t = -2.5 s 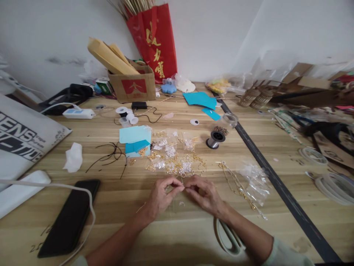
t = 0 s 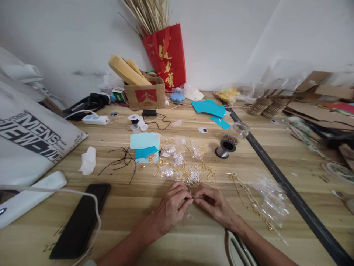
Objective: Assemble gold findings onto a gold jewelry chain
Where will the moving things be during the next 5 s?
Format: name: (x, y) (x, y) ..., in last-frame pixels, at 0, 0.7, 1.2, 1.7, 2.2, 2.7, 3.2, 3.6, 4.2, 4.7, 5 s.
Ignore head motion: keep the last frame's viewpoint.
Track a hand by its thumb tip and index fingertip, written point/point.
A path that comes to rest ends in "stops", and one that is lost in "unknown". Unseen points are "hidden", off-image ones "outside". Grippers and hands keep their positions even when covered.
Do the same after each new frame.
thin gold beaded chain: (192, 198) (193, 198) (193, 198) (177, 192) stops
left hand: (192, 200)/(193, 204) (193, 199)/(193, 204) (191, 199)/(192, 204) (175, 176)/(175, 180) (171, 172)/(171, 175) (174, 177)/(180, 176) (175, 178)/(180, 177) (175, 177)/(180, 177) (175, 178)/(179, 178) (168, 171)/(172, 171) (169, 172)/(172, 172)
right hand: (195, 199)/(195, 204) (195, 202)/(194, 205) (196, 200)/(195, 204) (206, 183)/(206, 187) (207, 180)/(207, 181) (208, 178)/(209, 182) (210, 175)/(211, 179) (214, 171)/(214, 177) stops

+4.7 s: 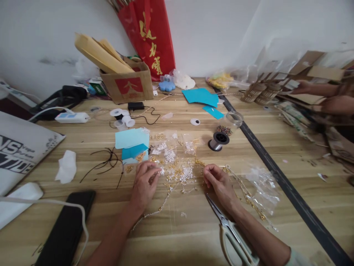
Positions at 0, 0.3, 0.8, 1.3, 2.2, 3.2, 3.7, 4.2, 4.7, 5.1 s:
thin gold beaded chain: (168, 195) (168, 194) (168, 195) (182, 191) (192, 192) (188, 185) (187, 185) (187, 185) (187, 190) (185, 188)
left hand: (158, 172)/(162, 171) (159, 172)/(163, 172) (161, 174)/(166, 173) (173, 184)/(178, 182) (184, 193)/(186, 195) (181, 185)/(182, 189) (181, 186)/(182, 190) (181, 186)/(182, 190) (182, 189)/(183, 193) (181, 189)/(183, 192)
right hand: (204, 170)/(205, 175) (204, 170)/(205, 175) (204, 170)/(205, 175) (201, 174)/(203, 178) (204, 174)/(205, 178) (212, 167)/(213, 170) (213, 165)/(214, 168) (214, 165)/(215, 168) (208, 171)/(209, 174) (194, 188)/(197, 191)

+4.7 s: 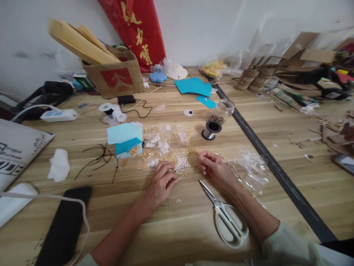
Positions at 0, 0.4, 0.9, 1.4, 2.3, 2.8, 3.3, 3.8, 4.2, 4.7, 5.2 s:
thin gold beaded chain: (180, 178) (178, 177) (164, 183) (164, 182) (161, 187) (161, 186) (161, 185) (162, 185) (160, 187) (162, 185) (167, 179)
left hand: (176, 178)/(177, 181) (175, 178)/(177, 181) (154, 164)/(157, 154) (157, 166)/(160, 158) (120, 154)/(122, 169) (140, 156)/(142, 159) (151, 167)/(152, 161) (115, 154)/(118, 151) (97, 154)/(103, 151) (146, 161)/(150, 154) (165, 166)/(170, 155)
right hand: (200, 158)/(201, 162) (186, 176)/(190, 179) (186, 175)/(190, 179) (186, 175)/(190, 179) (186, 176)/(190, 179) (186, 175)/(190, 178) stops

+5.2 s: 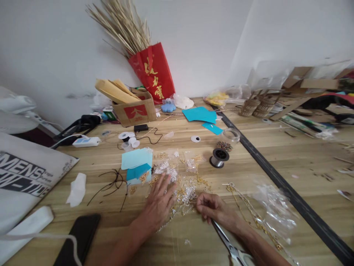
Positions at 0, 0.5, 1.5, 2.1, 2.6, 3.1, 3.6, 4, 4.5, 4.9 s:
thin gold beaded chain: (175, 212) (172, 217) (172, 218) (172, 216) (172, 218) (171, 220) (184, 214) stops
left hand: (174, 196)/(178, 184) (172, 186)/(178, 177) (165, 180)/(168, 181) (166, 184)/(168, 185) (166, 181)/(167, 184) (174, 191)/(176, 193) (179, 206)/(182, 208) (181, 203)/(181, 207) (182, 203)/(181, 207) (181, 200)/(181, 203)

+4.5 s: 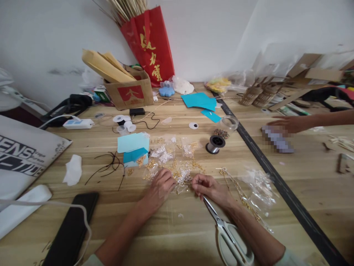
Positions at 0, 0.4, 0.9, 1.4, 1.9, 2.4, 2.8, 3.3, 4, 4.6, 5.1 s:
thin gold beaded chain: (178, 191) (177, 191) (184, 191) (185, 193) (185, 194) (185, 194) (185, 194) (185, 194) (185, 198) stops
left hand: (177, 184)/(176, 188) (176, 181)/(176, 183) (181, 188)/(180, 192) (183, 192)/(182, 194) (185, 193)/(183, 196) (185, 193)/(183, 196) (185, 194)/(183, 196) (186, 195)/(184, 199) (186, 196)/(184, 202) (186, 197)/(181, 205) (186, 197)/(181, 205)
right hand: (192, 186)/(195, 189) (191, 185)/(195, 189) (194, 193)/(193, 197) (192, 198)/(190, 201) (191, 198)/(188, 200) (190, 198)/(188, 201) (190, 199)/(188, 201) (189, 200)/(187, 202) (187, 203)/(186, 203) stops

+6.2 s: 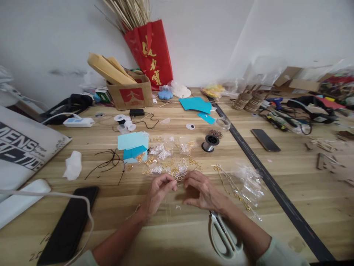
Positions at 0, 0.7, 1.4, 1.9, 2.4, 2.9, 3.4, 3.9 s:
thin gold beaded chain: (177, 183) (183, 187) (188, 184) (187, 184) (178, 190) (176, 196) (170, 187) (170, 185)
left hand: (177, 181)/(175, 188) (183, 186)/(181, 190) (193, 191)/(193, 185) (186, 188)/(184, 193) (179, 195)/(177, 200) (181, 198)/(179, 205) (179, 207)/(182, 210) (180, 207)/(179, 213)
right hand: (182, 203)/(185, 191) (186, 189)/(184, 191) (191, 183)/(192, 185) (194, 177)/(193, 180) (184, 190)/(181, 189) (180, 196)/(178, 197) (184, 189)/(182, 189) (182, 188)/(183, 191)

